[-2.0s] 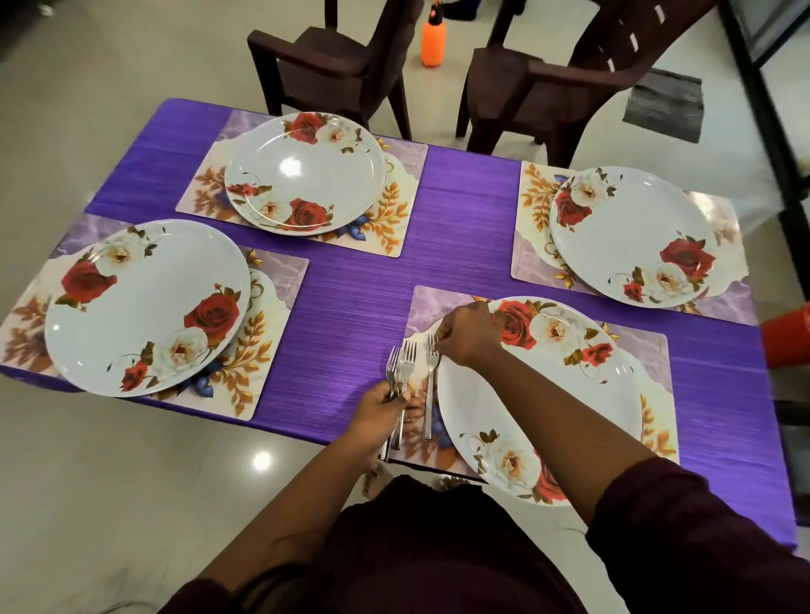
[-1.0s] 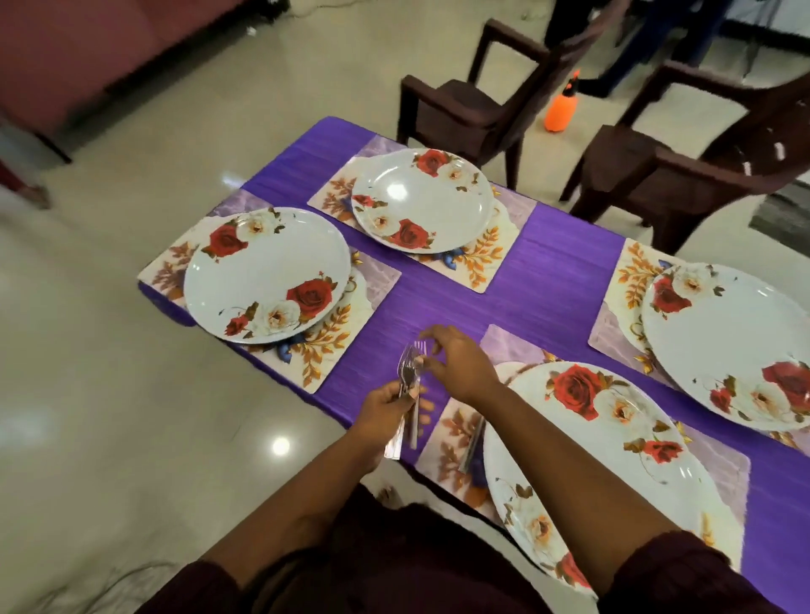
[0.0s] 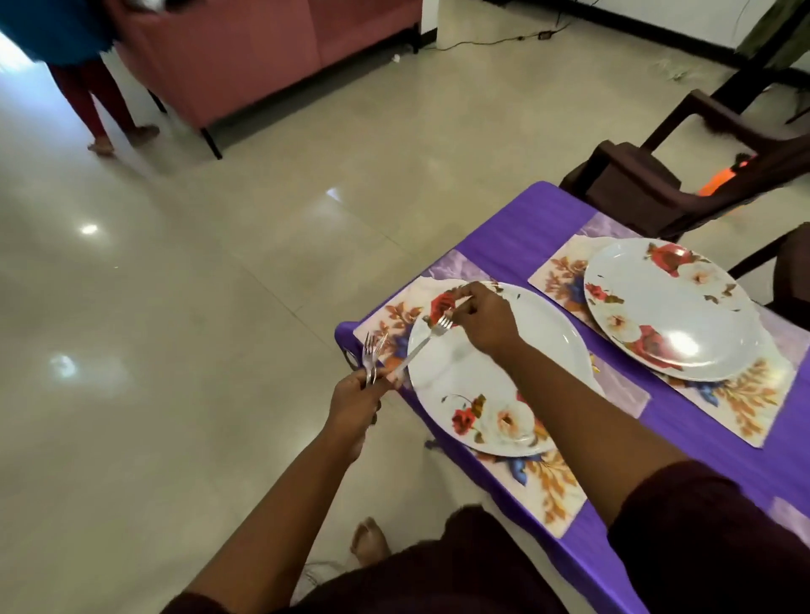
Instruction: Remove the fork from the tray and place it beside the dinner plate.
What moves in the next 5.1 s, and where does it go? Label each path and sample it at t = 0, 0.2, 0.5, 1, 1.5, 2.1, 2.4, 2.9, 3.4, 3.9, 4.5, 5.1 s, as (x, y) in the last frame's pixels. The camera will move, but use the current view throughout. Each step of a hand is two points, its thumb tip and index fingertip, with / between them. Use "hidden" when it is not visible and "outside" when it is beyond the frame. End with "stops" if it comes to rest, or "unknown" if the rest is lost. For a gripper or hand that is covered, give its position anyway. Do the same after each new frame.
silver fork: (424, 342) (416, 319) (414, 299) (419, 311) (422, 312) (424, 309) (430, 303) stops
silver fork: (370, 373) (368, 341) (369, 309) (378, 316) (382, 320) (380, 313) (403, 280) (370, 250) (312, 184) (403, 128) (536, 85) (629, 125)
silver fork: (367, 373) (366, 340) (367, 309) (376, 316) (380, 320) (379, 313) (401, 280) (367, 250) (311, 183) (402, 127) (536, 84) (630, 124)
left hand: (390, 376)/(393, 377) (385, 344)/(388, 342) (381, 317)/(385, 320) (388, 322)/(385, 324) (391, 323)/(389, 324) (393, 312)/(393, 319) (408, 281)/(420, 288) (375, 240)/(387, 238) (319, 173)/(328, 178) (409, 120)/(414, 128) (541, 79)/(540, 84) (635, 119)/(631, 126)
right hand: (458, 312)/(454, 303) (453, 284)/(446, 280) (449, 271)/(442, 267) (447, 276)/(449, 280) (447, 280)/(450, 280) (450, 272)/(452, 275) (413, 244)/(414, 248) (370, 215)/(383, 230) (324, 146)/(339, 174) (429, 108)/(427, 122) (569, 72)/(558, 89) (666, 124)/(650, 135)

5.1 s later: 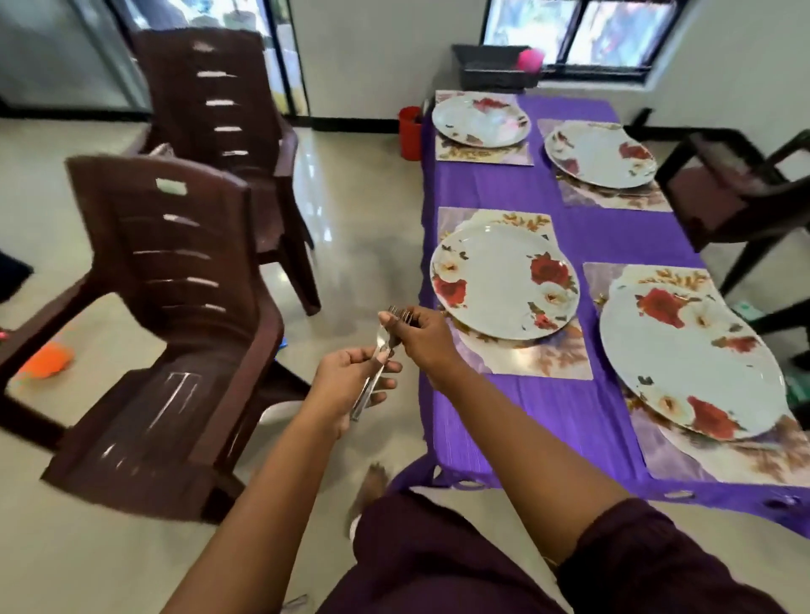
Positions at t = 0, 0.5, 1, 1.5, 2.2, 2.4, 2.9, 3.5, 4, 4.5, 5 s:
silver fork: (378, 365) (417, 248) (511, 285) (518, 313) (492, 195) (489, 176) (489, 202) stops
silver fork: (376, 365) (413, 258) (510, 293) (523, 302) (461, 197) (451, 183) (457, 200) (457, 208) stops
left hand: (387, 354)/(393, 356) (424, 257)/(428, 263) (518, 300)/(514, 306) (515, 315)/(523, 314) (463, 211)/(463, 206) (458, 196)/(456, 190) (463, 208)/(461, 205) stops
right hand: (382, 315)/(387, 332) (437, 233)/(437, 255) (542, 293)/(544, 303) (559, 335)/(564, 332) (528, 217)/(530, 219) (520, 193)/(522, 196) (524, 220)/(527, 226) stops

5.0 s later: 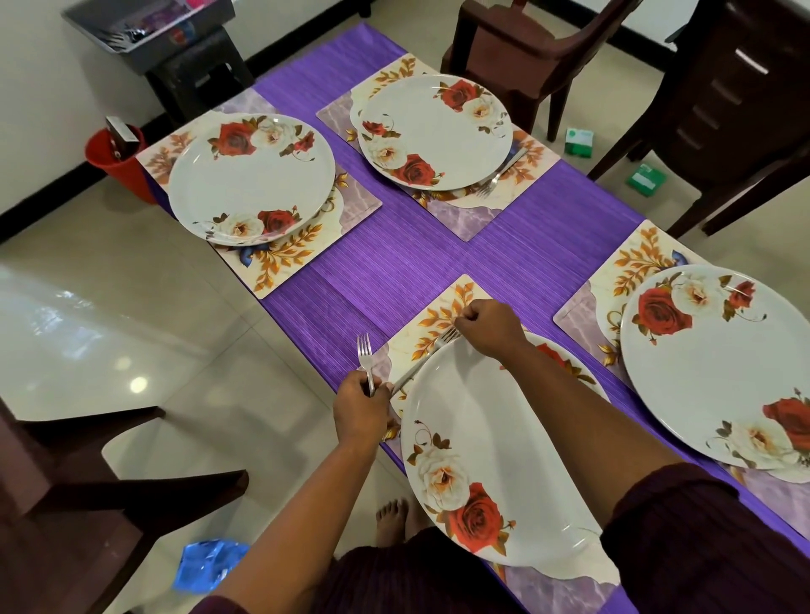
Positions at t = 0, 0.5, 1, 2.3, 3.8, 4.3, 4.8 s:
silver fork: (370, 381) (370, 343) (223, 257) (189, 130) (196, 135) hidden hidden
left hand: (384, 379)/(378, 378) (362, 346)/(378, 344) (209, 268)/(222, 261) (154, 156)/(158, 146) (154, 150)/(161, 147) (99, 101)/(105, 94) (11, 50)/(14, 41)
right hand: (459, 314)/(466, 318) (423, 274)/(427, 277) (249, 232)/(249, 227) (226, 109)/(227, 111) (235, 102)/(239, 109) (169, 69)/(166, 60) (77, 33)/(82, 33)

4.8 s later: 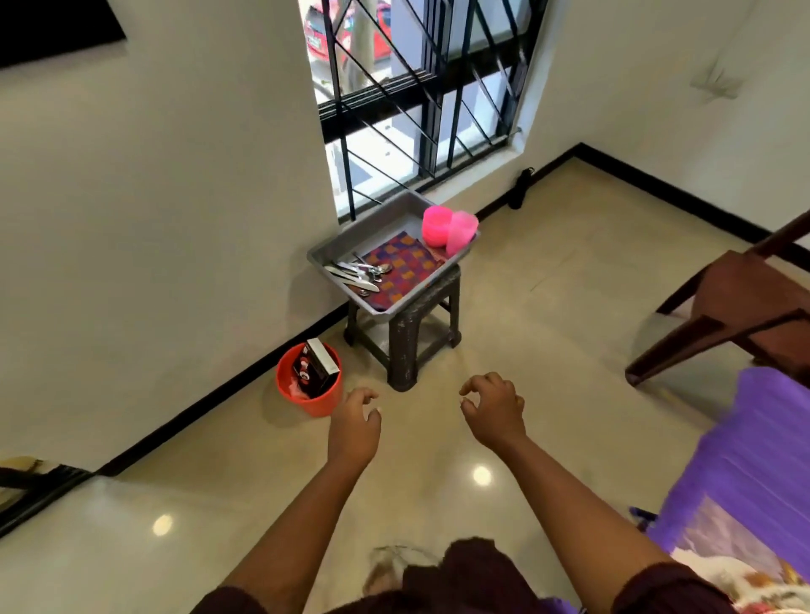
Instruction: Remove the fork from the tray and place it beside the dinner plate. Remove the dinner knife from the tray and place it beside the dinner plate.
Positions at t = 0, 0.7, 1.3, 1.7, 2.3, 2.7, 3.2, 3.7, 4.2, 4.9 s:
silver dinner knife: hidden (349, 270) (349, 270) (349, 270) (350, 271) (355, 270) (360, 259) (360, 271) (324, 270) (325, 283)
silver dinner knife: hidden (352, 281) (352, 281) (352, 281) (348, 279) (347, 279) (346, 263) (352, 271) (321, 268) (325, 283)
silver dinner knife: hidden (345, 283) (345, 283) (345, 283) (345, 283) (343, 280) (345, 263) (351, 271) (319, 267) (322, 282)
left hand: (374, 412)/(377, 397) (358, 289)/(361, 285) (359, 263)/(357, 263) (366, 266)/(358, 270) (359, 275)/(353, 276) (357, 277)/(342, 274) (352, 258)/(351, 256) (361, 266)/(361, 262) (322, 259)/(322, 252) (327, 276)/(327, 271)
right hand: (467, 398)/(464, 392) (428, 280)/(430, 279) (399, 254)/(401, 254) (378, 254)/(376, 256) (358, 268)/(358, 266) (358, 267)/(363, 268) (365, 260)/(360, 255) (366, 265)/(361, 262) (348, 275)/(348, 279) (323, 267)/(332, 283)

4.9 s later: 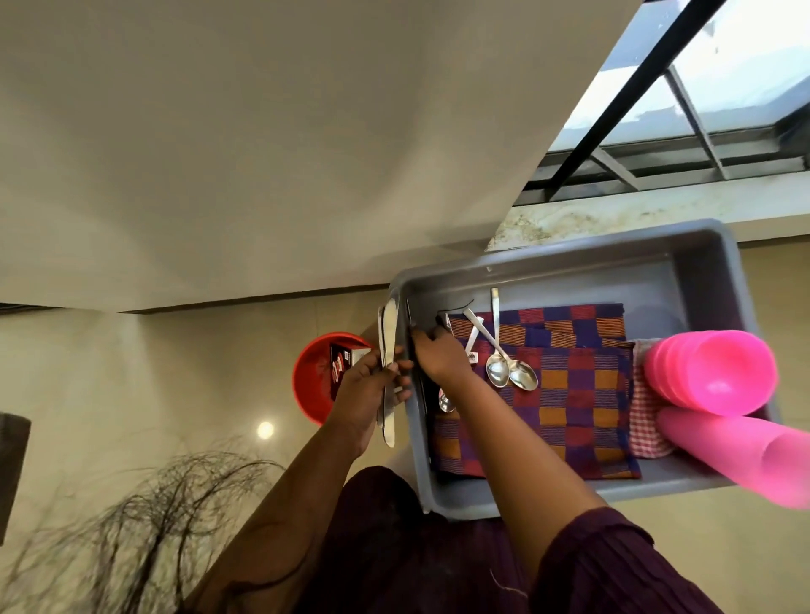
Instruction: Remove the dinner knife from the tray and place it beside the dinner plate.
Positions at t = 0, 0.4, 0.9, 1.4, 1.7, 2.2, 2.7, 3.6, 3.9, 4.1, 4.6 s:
silver dinner knife: (390, 370) (381, 380) (493, 498) outside outside outside outside outside outside outside outside
silver dinner knife: (387, 372) (380, 383) (484, 505) outside outside outside outside outside outside outside outside
silver dinner knife: (383, 370) (376, 381) (473, 491) outside outside outside outside outside outside outside outside
silver dinner knife: (420, 352) (425, 386) (536, 601) outside outside outside hidden hidden hidden hidden hidden
left hand: (396, 370)/(406, 353) (389, 385)/(400, 369) (528, 543)/(524, 487) outside outside outside outside outside outside outside outside
right hand: (408, 324)/(415, 341) (427, 352)/(427, 365) (526, 466)/(530, 496) outside outside outside unknown

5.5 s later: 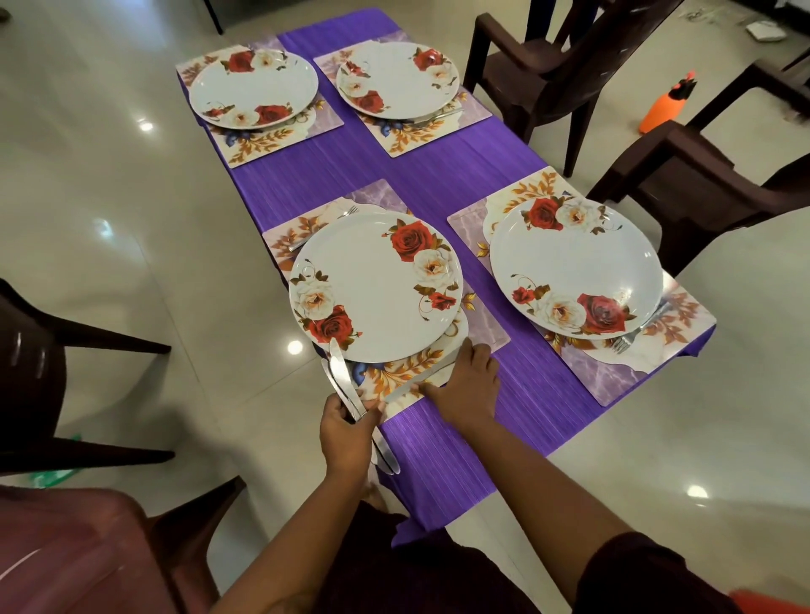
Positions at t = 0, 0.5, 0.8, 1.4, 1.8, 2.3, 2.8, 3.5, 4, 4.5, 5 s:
silver dinner knife: (424, 376) (419, 356) (419, 356) (419, 356) hidden hidden hidden hidden hidden hidden hidden
silver dinner knife: (362, 408) (363, 394) (341, 352) (217, 234) (227, 171) (269, 140) (274, 136) (275, 128) stops
silver dinner knife: (358, 410) (354, 386) (333, 340) (214, 232) (197, 181) (209, 128) (221, 107) (221, 97) (202, 77) (136, 57) (115, 12)
silver dinner knife: (354, 414) (348, 393) (326, 352) (204, 247) (190, 190) (200, 134) (213, 114) (215, 106) (188, 86) (112, 52) (80, 6)
left hand: (379, 404)/(358, 391) (358, 377)/(357, 367) (337, 339)/(342, 334) (217, 236)/(224, 238) (198, 179)/(209, 178) (211, 121)/(218, 124) (224, 101)/(231, 107) (223, 89)/(233, 97) (192, 72)/(204, 72) (109, 38)/(120, 38) (76, 3)/(81, 5)
right hand: (415, 378)/(466, 341) (432, 335)/(445, 328) (345, 306)/(350, 300) (231, 191)/(234, 193) (250, 139)/(257, 135) (307, 126)/(305, 118) (289, 119)/(314, 121) (285, 96)/(321, 105) (206, 58)/(212, 66) (129, 27)/(134, 27) outside/(134, 3)

